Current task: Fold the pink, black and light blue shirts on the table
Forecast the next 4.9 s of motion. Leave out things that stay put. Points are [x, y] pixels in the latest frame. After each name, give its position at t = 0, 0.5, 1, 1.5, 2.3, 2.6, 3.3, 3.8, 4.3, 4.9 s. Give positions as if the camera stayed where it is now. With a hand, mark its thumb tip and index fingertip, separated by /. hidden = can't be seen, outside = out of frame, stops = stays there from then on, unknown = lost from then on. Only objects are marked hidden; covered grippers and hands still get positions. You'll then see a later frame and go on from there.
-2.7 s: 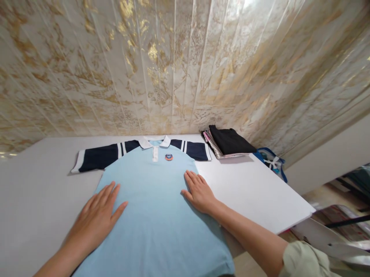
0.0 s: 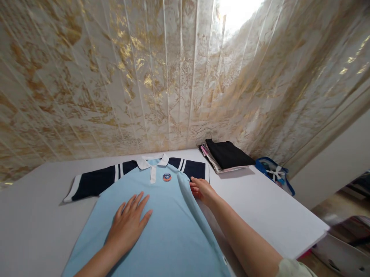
light blue polo shirt with navy sleeves: [153, 214] [174, 204] [153, 202] [150, 203] [140, 220] [147, 216] [151, 208] [154, 208] [151, 210] [150, 212]
left hand: [147, 213]/[147, 198] [174, 179]/[173, 175] [122, 217]/[135, 215] [124, 203]/[128, 196] [76, 227]/[71, 245] [128, 193]/[132, 193] [144, 186]/[142, 177] [133, 182]/[135, 177] [103, 196]/[109, 191] [111, 223]/[113, 210]

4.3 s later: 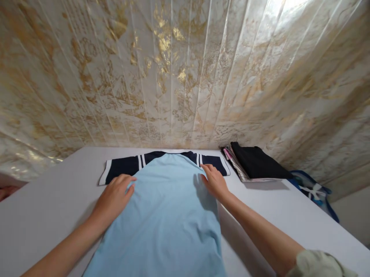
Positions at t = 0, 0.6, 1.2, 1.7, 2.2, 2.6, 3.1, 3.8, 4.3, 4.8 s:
light blue polo shirt with navy sleeves: [168, 204] [167, 206] [168, 207] [169, 208] [169, 208] [169, 208] [169, 208] [179, 202] stops
left hand: [133, 185]/[137, 181] [138, 212]/[139, 199] [137, 213]/[139, 199] outside outside [151, 187]/[148, 175] [167, 163]/[167, 159] [185, 154]/[190, 154] [198, 157]/[198, 158] [199, 158]/[205, 163]
right hand: [204, 175]/[202, 166] [211, 232]/[207, 207] outside/[228, 271] [251, 276]/[241, 269] outside [189, 192]/[194, 178] [187, 163]/[188, 158] [214, 161]/[215, 160] [223, 160]/[223, 159] [209, 152]/[207, 154]

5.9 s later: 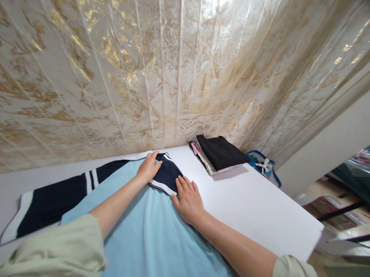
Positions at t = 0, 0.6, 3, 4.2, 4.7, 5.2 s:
light blue polo shirt with navy sleeves: [146, 215] [134, 232] [141, 230] [134, 227] [136, 224] [136, 228]
left hand: [163, 162]/[162, 153] [148, 205]/[150, 187] [39, 200]/[35, 205] [72, 186]/[86, 175] [87, 176]/[96, 172] [71, 193]/[81, 185]
right hand: [172, 195]/[176, 180] [155, 181]/[159, 167] [70, 220]/[80, 195] [100, 192]/[101, 173] [102, 192]/[103, 173] [113, 181]/[119, 167]

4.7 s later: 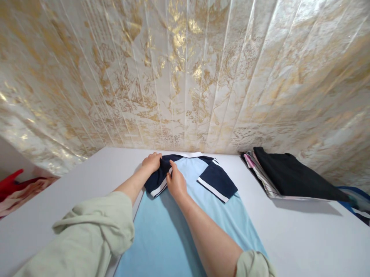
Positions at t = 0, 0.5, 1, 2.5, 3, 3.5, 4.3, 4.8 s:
left hand: [159, 160]/[163, 159] [151, 169]/[156, 165] [152, 189]/[154, 173] [168, 171]/[167, 163] [172, 166]/[172, 161] [180, 161]/[180, 158] [176, 163]/[175, 157] [172, 167]/[169, 160]
right hand: [169, 175]/[171, 161] [177, 169]/[180, 159] [175, 171]/[180, 160] [171, 174]/[175, 166] [207, 172]/[212, 164] [207, 172]/[212, 164] [208, 171]/[213, 162] [206, 166]/[211, 158]

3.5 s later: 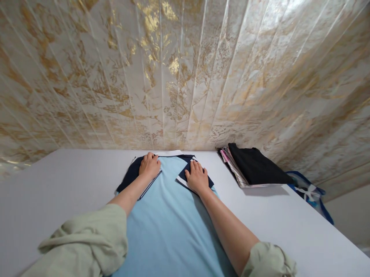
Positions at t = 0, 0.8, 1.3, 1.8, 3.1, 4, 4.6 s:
left hand: [158, 160]/[158, 158] [154, 164]/[152, 157] [149, 168]/[146, 160] [150, 166]/[148, 159] [140, 195]/[133, 182] [140, 196]/[132, 182] [139, 196]/[135, 182]
right hand: [186, 170]/[191, 161] [188, 169]/[192, 160] [185, 164]/[190, 156] [189, 164]/[193, 156] [161, 174]/[162, 164] [136, 163]/[137, 155] [136, 156]/[134, 154]

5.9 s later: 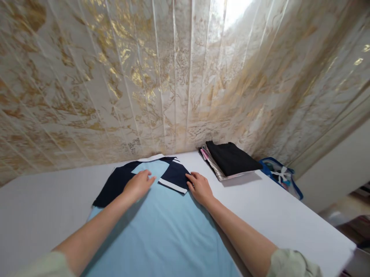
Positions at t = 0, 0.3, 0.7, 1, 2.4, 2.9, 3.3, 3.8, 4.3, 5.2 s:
left hand: [154, 176]/[151, 176] [165, 172]/[166, 167] [169, 165]/[169, 160] [178, 159]/[177, 155] [172, 176]/[173, 171] [170, 177]/[172, 172] [170, 178]/[171, 173] [170, 178]/[171, 172] [157, 168]/[156, 163] [137, 181]/[131, 173]
right hand: [188, 182]/[186, 174] [188, 182]/[189, 170] [186, 183]/[184, 173] [189, 182]/[185, 172] [185, 185]/[188, 174] [175, 172]/[173, 164] [173, 167]/[175, 160] [174, 162]/[177, 154] [173, 167]/[177, 159] [172, 173]/[175, 164]

